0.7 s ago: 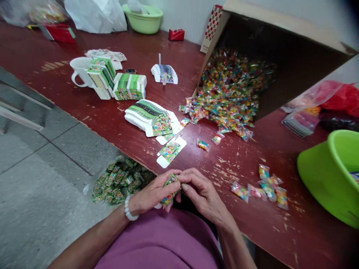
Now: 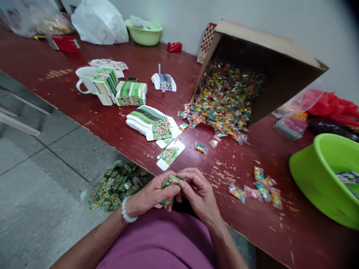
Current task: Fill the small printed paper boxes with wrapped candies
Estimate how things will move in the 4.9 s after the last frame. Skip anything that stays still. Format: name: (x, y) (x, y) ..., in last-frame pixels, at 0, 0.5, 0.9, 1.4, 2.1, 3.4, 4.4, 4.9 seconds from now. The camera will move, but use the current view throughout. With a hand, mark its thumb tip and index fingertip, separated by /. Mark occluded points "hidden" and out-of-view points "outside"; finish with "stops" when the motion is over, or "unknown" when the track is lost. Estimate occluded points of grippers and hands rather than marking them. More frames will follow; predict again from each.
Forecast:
small green printed paper box: (169, 190) (170, 198) (170, 206) (167, 197) (167, 198) (168, 199) (168, 191) (141, 204)
left hand: (181, 187)/(180, 186) (177, 182)/(184, 195) (179, 188)/(184, 204) (170, 173)/(179, 193) (168, 174)/(181, 192) (170, 179)/(176, 199) (173, 173)/(178, 174) (140, 198)/(139, 192)
right hand: (182, 183)/(178, 179) (182, 179)/(182, 186) (179, 178)/(181, 180) (186, 190)/(184, 190) (182, 187)/(181, 190) (178, 187)/(180, 193) (182, 173)/(177, 171) (202, 148)/(202, 146)

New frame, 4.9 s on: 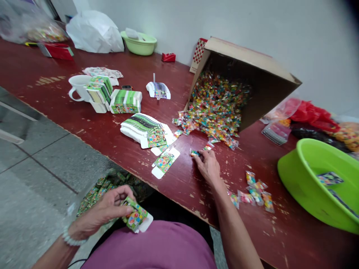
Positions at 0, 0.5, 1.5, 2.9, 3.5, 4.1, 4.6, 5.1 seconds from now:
small green printed paper box: (136, 216) (138, 194) (166, 197) (161, 193) (159, 196) (161, 196) (159, 197) (162, 198)
clear packet of colorful candies: (195, 154) (193, 160) (175, 187) hidden hidden hidden hidden hidden
left hand: (135, 209)/(134, 204) (142, 199)/(149, 187) (174, 198)/(176, 193) (163, 173)/(172, 178) (163, 177)/(170, 184) (164, 176)/(174, 182) (165, 176)/(170, 183) (171, 179)/(170, 189)
right hand: (197, 155)/(197, 153) (192, 163)/(194, 163) (180, 187)/(176, 184) (174, 189)/(171, 188) (170, 191)/(169, 191) (174, 188)/(173, 190) (168, 189)/(169, 187) (171, 186)/(170, 187)

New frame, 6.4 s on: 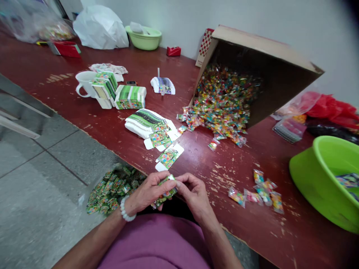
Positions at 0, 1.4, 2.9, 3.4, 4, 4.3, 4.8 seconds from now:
small green printed paper box: (166, 191) (165, 193) (166, 189) (171, 186) (171, 186) (171, 188) (173, 189)
left hand: (177, 182)/(172, 189) (174, 181)/(167, 190) (175, 186)/(175, 183) (179, 189)/(177, 187) (176, 191)/(180, 183) (176, 193)/(179, 184) (179, 184)/(182, 179)
right hand: (174, 182)/(175, 186) (174, 181)/(172, 185) (176, 180)/(175, 183) (178, 179)/(179, 183) (179, 180)/(180, 184) (180, 179)/(181, 185) (181, 177)/(182, 183)

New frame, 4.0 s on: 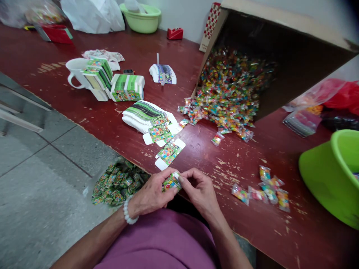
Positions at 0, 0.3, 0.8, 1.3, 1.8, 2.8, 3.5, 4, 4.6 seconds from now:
small green printed paper box: (171, 185) (171, 186) (173, 188) (169, 191) (169, 191) (169, 191) (168, 192) (169, 192) (165, 189)
left hand: (176, 189)/(180, 181) (176, 191)/(180, 182) (180, 183)/(183, 177) (175, 175)/(179, 176) (175, 175)/(179, 179) (175, 176)/(179, 179) (175, 177)/(179, 181) (174, 177)/(178, 183) (170, 171)/(176, 179)
right hand: (180, 178)/(180, 182) (180, 177)/(181, 183) (181, 176)/(183, 181) (178, 177)/(180, 182) (178, 176)/(180, 181) (177, 178)/(178, 183) (177, 180)/(178, 186) (178, 180)/(179, 185) (176, 185)/(174, 183)

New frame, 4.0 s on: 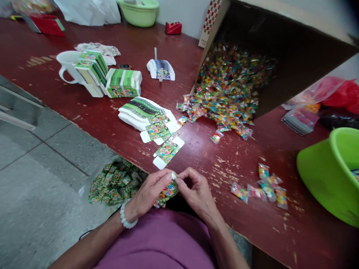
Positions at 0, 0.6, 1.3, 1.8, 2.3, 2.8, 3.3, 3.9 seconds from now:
small green printed paper box: (167, 191) (163, 188) (162, 192) (162, 196) (162, 203) (161, 216) (161, 232) (158, 245)
left hand: (172, 176)/(177, 182) (168, 170)/(174, 178) (169, 170)/(175, 173) (166, 170)/(177, 175) (167, 181)/(183, 181) (164, 194)/(181, 184) (172, 218)/(185, 208) (167, 224)/(174, 219)
right hand: (177, 179)/(178, 184) (174, 184)/(172, 183) (174, 183)/(169, 181) (176, 186)/(171, 185) (177, 193)/(173, 192) (183, 206)/(174, 197) (183, 217)/(177, 212) (183, 237)/(186, 231)

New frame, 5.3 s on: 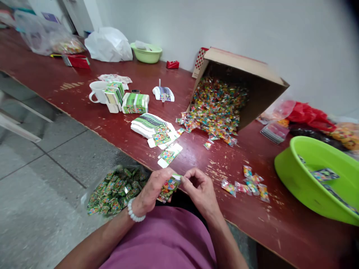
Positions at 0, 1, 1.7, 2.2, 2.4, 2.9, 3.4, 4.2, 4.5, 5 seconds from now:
small green printed paper box: (169, 188) (173, 184) (172, 189) (171, 189) (169, 188) (168, 190) (162, 188) (146, 185) (145, 188) hidden
left hand: (173, 170)/(178, 183) (177, 169)/(177, 183) (176, 172)/(177, 187) (175, 172)/(179, 185) (172, 172)/(177, 181) (171, 171)/(171, 179) (160, 171)/(166, 173) (151, 178)/(152, 169) (152, 178)/(153, 169) (123, 174)/(117, 169)
right hand: (183, 179)/(185, 184) (183, 175)/(184, 174) (181, 179)/(181, 180) (182, 181)/(180, 182) (176, 187)/(177, 181) (166, 200)/(170, 173) (159, 198)/(164, 170) (145, 199)/(148, 166) (147, 199)/(141, 170) (169, 155)/(178, 145)

